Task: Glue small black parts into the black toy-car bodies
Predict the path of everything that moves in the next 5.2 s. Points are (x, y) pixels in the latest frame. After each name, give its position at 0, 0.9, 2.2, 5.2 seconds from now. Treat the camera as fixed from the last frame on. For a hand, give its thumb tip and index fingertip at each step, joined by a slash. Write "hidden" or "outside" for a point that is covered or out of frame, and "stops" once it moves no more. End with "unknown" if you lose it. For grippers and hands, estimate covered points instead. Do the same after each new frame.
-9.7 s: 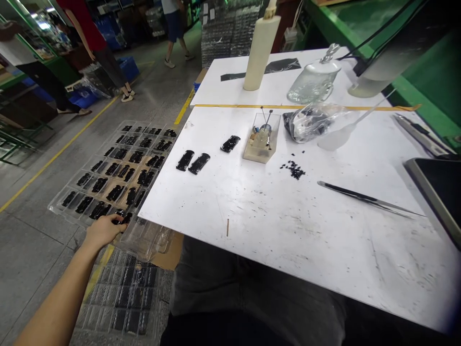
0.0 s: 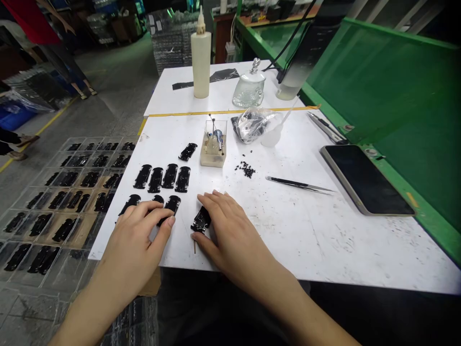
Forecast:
black toy-car body: (202, 219) (203, 222) (244, 195) (244, 200)
translucent long-nozzle glue bottle: (272, 136) (272, 136) hidden (318, 156)
black toy-car body: (156, 204) (142, 210) (147, 212) (147, 212)
left hand: (171, 217)/(174, 213) (189, 238)/(175, 207) (255, 190)/(260, 197) (260, 192)/(260, 203)
right hand: (197, 230)/(198, 197) (198, 235)/(199, 206) unknown

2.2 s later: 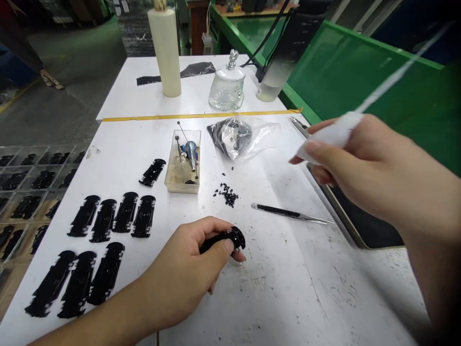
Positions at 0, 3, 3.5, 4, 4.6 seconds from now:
translucent long-nozzle glue bottle: hidden (332, 219) (329, 220) (383, 148) (278, 161)
left hand: (235, 236)/(242, 243) (242, 241)/(242, 249) (240, 245)/(241, 255) (239, 244)/(240, 254) (238, 237)/(234, 249)

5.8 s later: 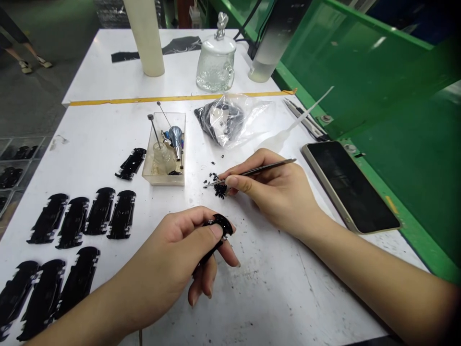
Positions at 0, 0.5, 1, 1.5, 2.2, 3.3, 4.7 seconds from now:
black toy-car body: (212, 237) (211, 238) (192, 221) (191, 221) (192, 224) (191, 231) (192, 232)
metal tweezers: (254, 171) (258, 170) (263, 177) (264, 181) (265, 191) (350, 253) (299, 230)
tiny black part: hidden (211, 185) (218, 208) (211, 218) (210, 225) (255, 233) (216, 234)
left hand: (224, 223)/(232, 235) (224, 222)/(231, 235) (212, 203)/(214, 203) (215, 209)/(213, 213) (213, 215)/(212, 214) (208, 219)/(217, 213) (221, 225)/(221, 215)
right hand: (223, 176)/(235, 177) (223, 174)/(237, 175) (238, 175)/(257, 175) (240, 183)/(255, 184) (244, 197)/(260, 193) (295, 238)/(308, 242) (263, 224)/(280, 220)

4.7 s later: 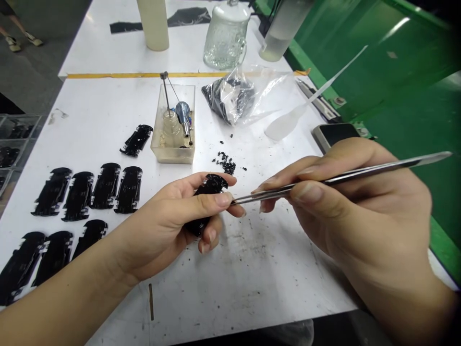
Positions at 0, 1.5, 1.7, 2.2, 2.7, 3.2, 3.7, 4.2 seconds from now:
black toy-car body: (205, 203) (220, 228) (220, 230) (218, 231) (215, 232) (212, 228) (204, 221) (204, 215)
metal tweezers: (342, 178) (329, 170) (326, 173) (332, 175) (324, 193) (290, 192) stops
thin metal rod with dark cap: (166, 95) (166, 95) (166, 95) (166, 95) (166, 95) (166, 95) (183, 47) (312, 157)
left hand: (238, 194)/(235, 187) (243, 213)/(258, 228) (241, 215)/(257, 231) (239, 198)/(257, 230) (237, 201)/(253, 230) (230, 199)/(247, 225) (225, 190)/(244, 214) (225, 184)/(244, 205)
right hand: (287, 188)/(308, 182) (284, 174)/(310, 177) (281, 181)/(305, 181) (280, 187)/(310, 190) (311, 199)/(310, 183) (223, 120)/(227, 92) (167, 21)/(196, 77) (319, 135)/(279, 157)

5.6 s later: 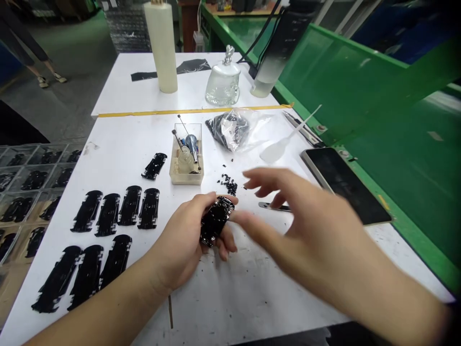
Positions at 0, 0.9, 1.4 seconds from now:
left hand: (215, 191)/(239, 203) (132, 250)/(123, 243) unknown

